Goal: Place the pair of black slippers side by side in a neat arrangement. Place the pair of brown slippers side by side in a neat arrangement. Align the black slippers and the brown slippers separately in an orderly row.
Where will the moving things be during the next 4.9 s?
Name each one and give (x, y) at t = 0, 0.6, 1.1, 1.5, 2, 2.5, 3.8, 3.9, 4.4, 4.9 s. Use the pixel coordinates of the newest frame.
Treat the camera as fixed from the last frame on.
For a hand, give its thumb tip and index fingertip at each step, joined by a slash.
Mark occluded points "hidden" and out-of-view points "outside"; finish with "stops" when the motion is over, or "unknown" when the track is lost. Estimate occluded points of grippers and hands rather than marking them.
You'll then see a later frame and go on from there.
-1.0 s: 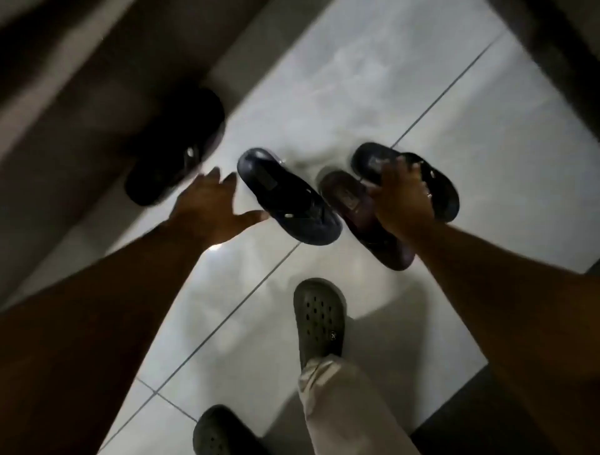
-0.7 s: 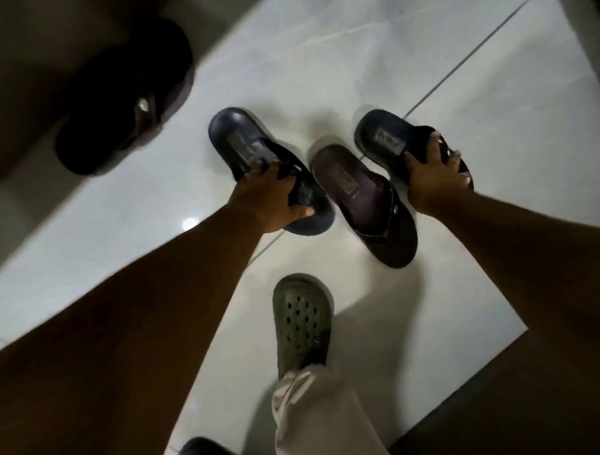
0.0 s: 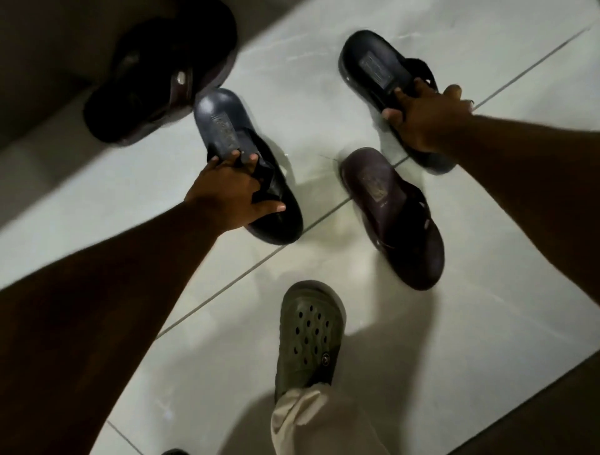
black flip-flop slipper: (248, 167) (164, 232) (159, 249) (155, 253) (161, 256) (161, 256) (161, 256) (161, 256) (161, 256) (156, 254)
black flip-flop slipper: (398, 100) (258, 138) (207, 214) (199, 221) (211, 221) (211, 221) (211, 221) (211, 221) (211, 221) (202, 223)
brown flip-flop slipper: (161, 75) (161, 75) (161, 75) (161, 75) (161, 75) (166, 82) (321, 138) stops
brown flip-flop slipper: (393, 218) (393, 218) (393, 218) (393, 218) (380, 231) (410, 168) (361, 94) (362, 96) (369, 96) (369, 96)
left hand: (277, 204)/(266, 174) (190, 262)/(185, 232) (185, 283)/(183, 254) (175, 277)/(172, 252) (181, 135)/(128, 82) (222, 77)/(190, 68) (350, 160)/(314, 96) (349, 160)/(315, 96) (279, 162)/(241, 94) (191, 288)/(145, 218)
right hand: (386, 112)/(398, 92) (244, 175)/(258, 138) (206, 259)/(205, 226) (206, 250)/(202, 209) (373, 271)/(381, 219) (393, 195)/(419, 149) (381, 108)/(384, 73) (379, 112)/(383, 80) (336, 117)/(364, 75) (244, 247)/(210, 194)

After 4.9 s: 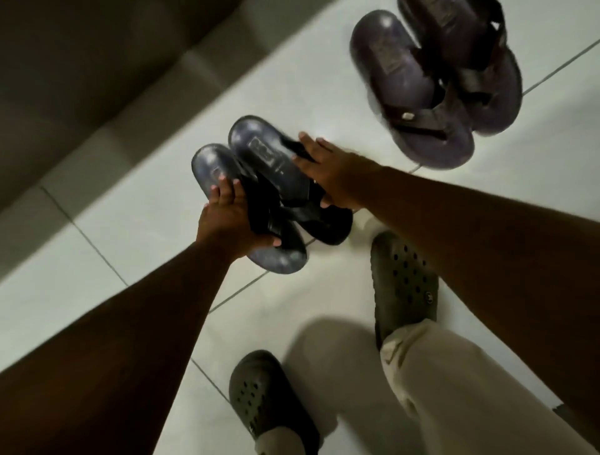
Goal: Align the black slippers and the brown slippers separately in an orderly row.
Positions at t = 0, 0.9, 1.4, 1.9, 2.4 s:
black flip-flop slipper: (247, 208) (160, 272) (171, 264) (171, 264) hidden
black flip-flop slipper: (290, 179) (199, 236) (211, 229) hidden hidden
brown flip-flop slipper: (411, 91) (411, 91) (411, 91) (416, 85) (481, 25)
brown flip-flop slipper: (464, 52) (464, 52) (464, 52) (468, 38) outside
left hand: (280, 241)/(236, 176) (202, 291)/(160, 233) (310, 191)/(266, 121) (425, 120)/(411, 54) (491, 63)/outside
right hand: (327, 204)/(296, 152) (247, 254)/(216, 205) (422, 131)/(435, 54) (480, 89)/(470, 54) (548, 32)/outside

